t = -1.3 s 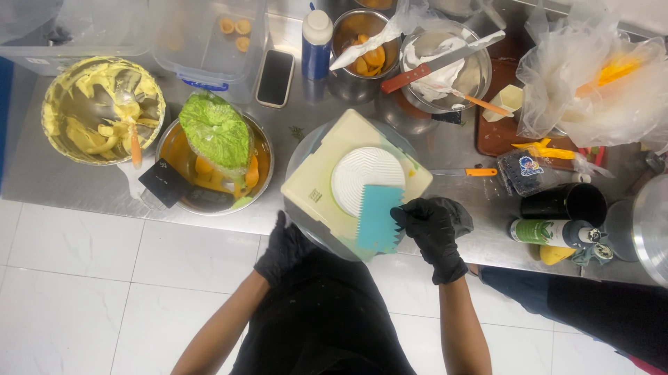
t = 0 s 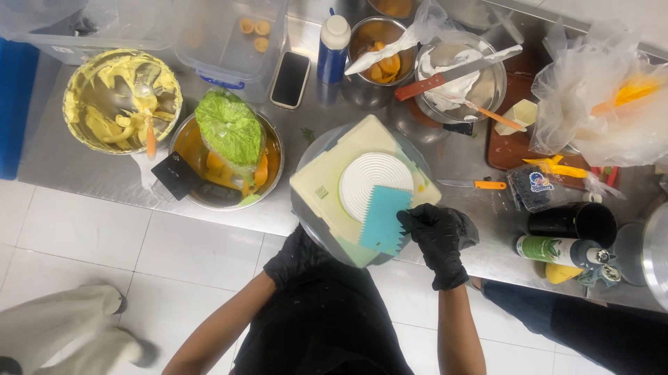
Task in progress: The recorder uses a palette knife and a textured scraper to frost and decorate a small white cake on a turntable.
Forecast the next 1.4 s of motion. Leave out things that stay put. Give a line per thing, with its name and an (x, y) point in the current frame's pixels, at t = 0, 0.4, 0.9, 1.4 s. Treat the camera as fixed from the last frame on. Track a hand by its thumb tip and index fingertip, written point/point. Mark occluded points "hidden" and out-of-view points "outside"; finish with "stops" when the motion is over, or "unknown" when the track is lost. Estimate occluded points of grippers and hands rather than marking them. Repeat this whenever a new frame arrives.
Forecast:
white frosted cake on square board: (371, 186) (361, 190) (363, 186) (355, 191)
left hand: (285, 205)/(309, 202) (292, 211)/(313, 207) (271, 199)/(301, 192) (292, 219)/(313, 219)

